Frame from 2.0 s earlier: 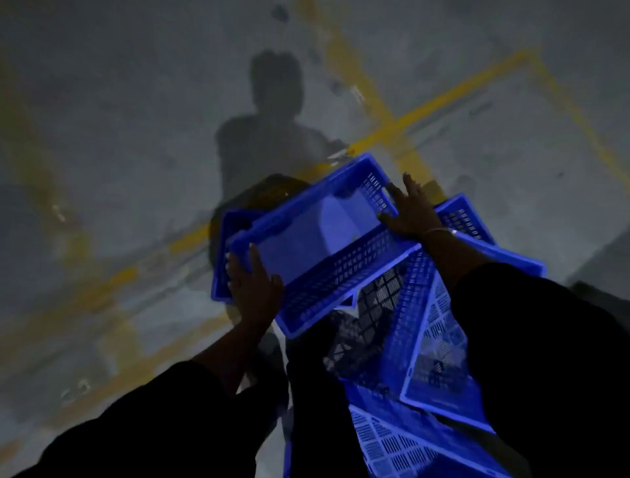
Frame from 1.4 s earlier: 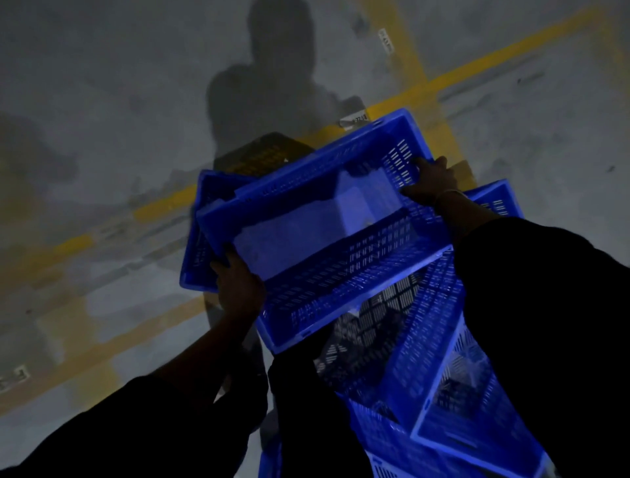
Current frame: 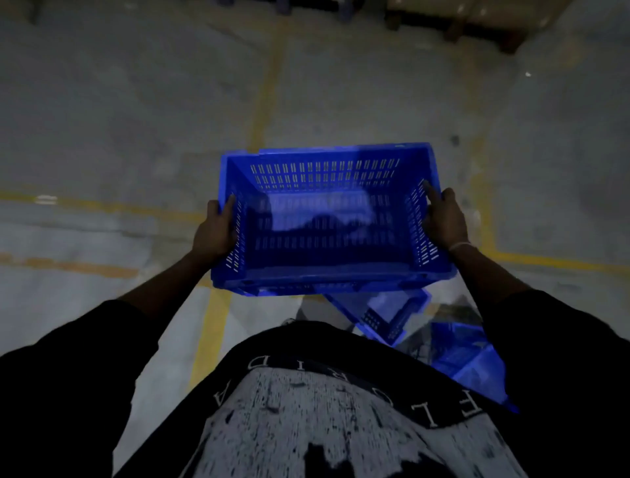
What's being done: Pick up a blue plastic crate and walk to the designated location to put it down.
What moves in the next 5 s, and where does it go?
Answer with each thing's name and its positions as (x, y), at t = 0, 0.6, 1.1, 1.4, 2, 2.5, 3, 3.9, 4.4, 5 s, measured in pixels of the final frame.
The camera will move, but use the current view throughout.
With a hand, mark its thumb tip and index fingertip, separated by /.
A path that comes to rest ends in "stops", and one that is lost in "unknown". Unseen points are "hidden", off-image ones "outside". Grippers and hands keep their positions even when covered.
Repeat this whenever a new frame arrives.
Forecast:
blue plastic crate with solid bottom: (330, 219) (178, 212) outside outside outside outside outside outside outside outside
left hand: (238, 227)/(229, 199) (80, 270)/(51, 249) outside outside outside outside outside outside outside outside
right hand: (427, 211)/(428, 184) (258, 150)/(249, 125) (54, 155)/(27, 135) outside outside outside outside outside outside outside

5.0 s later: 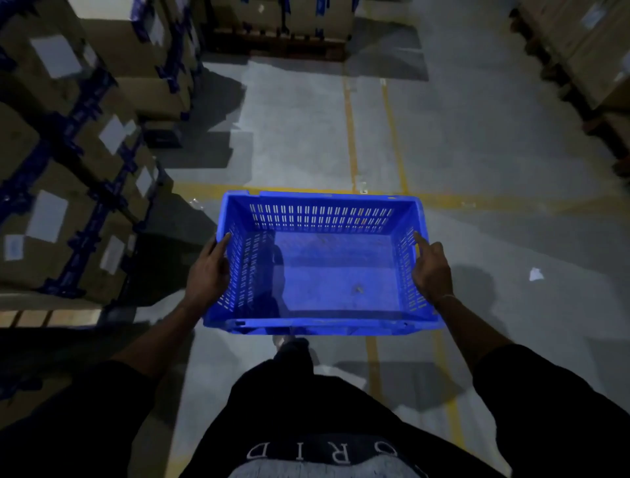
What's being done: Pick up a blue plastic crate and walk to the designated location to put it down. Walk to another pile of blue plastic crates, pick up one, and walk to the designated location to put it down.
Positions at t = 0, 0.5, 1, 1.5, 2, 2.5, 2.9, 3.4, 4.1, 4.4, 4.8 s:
blue plastic crate with solid bottom: (323, 264) (321, 204) (322, 201) (318, 211) (319, 214) (317, 215) (317, 215) (317, 215) (317, 215) (317, 215) hidden
left hand: (228, 268)/(228, 236) (249, 170)/(251, 149) (271, 176)/(272, 161) (284, 192)/(282, 183) (284, 198)/(283, 188) (291, 181)/(291, 171) (315, 131)/(315, 118) (353, 132)/(361, 121) (414, 256)/(441, 256) (440, 384)/(475, 391) outside
right hand: (420, 260)/(418, 237) (395, 176)/(393, 157) (375, 173)/(376, 160) (358, 195)/(359, 183) (355, 199)/(357, 187) (347, 183)/(353, 173) (365, 140)/(380, 132) (399, 148)/(426, 151) (420, 337)/(439, 376) outside outside

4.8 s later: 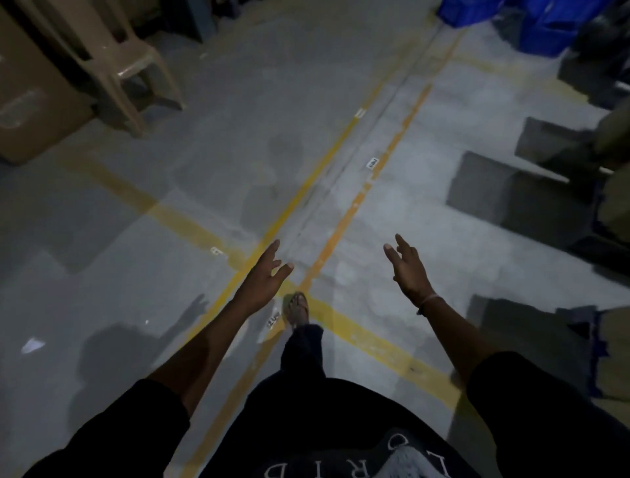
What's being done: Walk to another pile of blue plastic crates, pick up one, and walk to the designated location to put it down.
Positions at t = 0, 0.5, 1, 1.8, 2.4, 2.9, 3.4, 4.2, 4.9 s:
left hand: (292, 264)/(280, 239) (364, 142)/(360, 128) (435, 76)/(431, 67) outside outside outside outside outside outside
right hand: (386, 245)/(396, 235) (456, 149)/(463, 157) (512, 93)/(516, 106) outside/(564, 7) outside outside outside outside outside

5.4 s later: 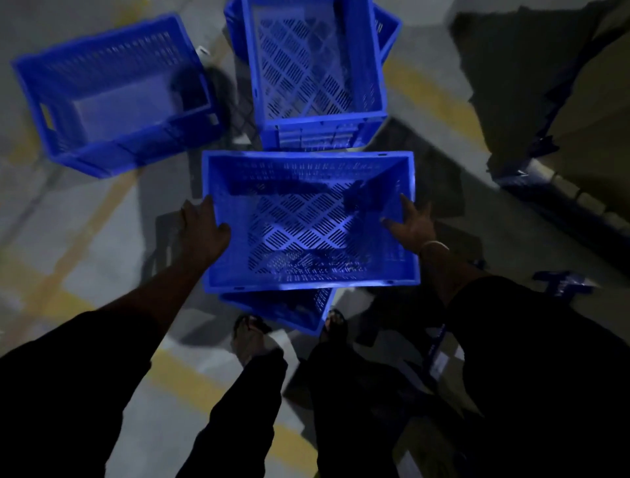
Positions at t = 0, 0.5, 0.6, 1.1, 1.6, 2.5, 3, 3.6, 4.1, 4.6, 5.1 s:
blue plastic crate with lattice bottom: (310, 221) (311, 220) (311, 220) (268, 206) (61, 247) outside outside outside outside outside hidden
left hand: (226, 226)/(205, 199) (214, 230)/(207, 198) (206, 232)/(199, 197) (6, 245)/outside outside unknown
right hand: (378, 219)/(403, 198) (388, 219)/(402, 196) (393, 220)/(408, 194) (471, 198)/(466, 129) (326, 91)/outside unknown

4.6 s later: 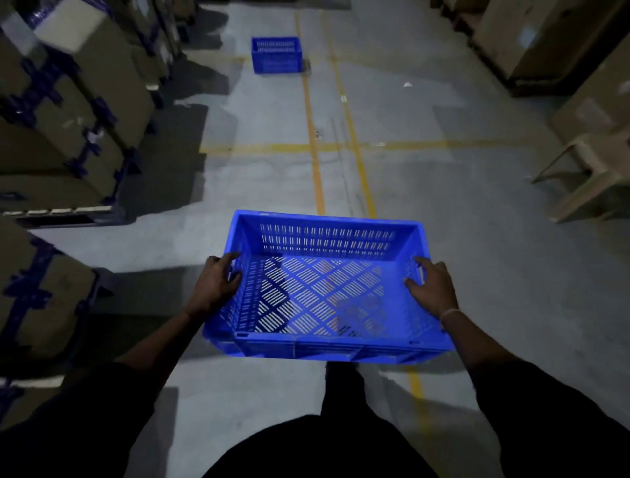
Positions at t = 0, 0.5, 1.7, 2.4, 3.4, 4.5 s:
blue plastic crate with lattice bottom: (328, 288) (327, 170) (284, 42) outside outside (273, 18)
left hand: (241, 272)/(237, 254) (256, 168)/(252, 153) (238, 37)/(235, 31) outside outside (253, 16)/(249, 13)
right hand: (407, 281)/(417, 260) (388, 160)/(394, 144) (322, 39)/(326, 32) outside outside (296, 23)/(298, 14)

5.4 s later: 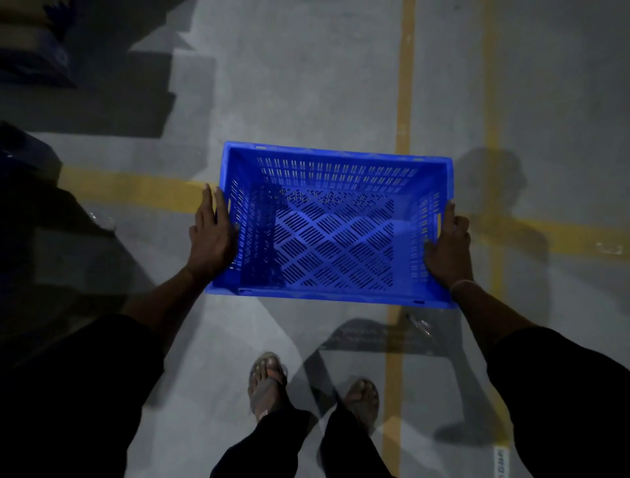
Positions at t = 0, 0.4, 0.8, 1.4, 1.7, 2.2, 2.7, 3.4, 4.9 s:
left hand: (243, 224)/(219, 190) (257, 243)/(231, 203) (268, 261)/(244, 202) unknown
right hand: (428, 244)/(450, 203) (413, 250)/(445, 212) (413, 263)/(444, 216) outside unknown

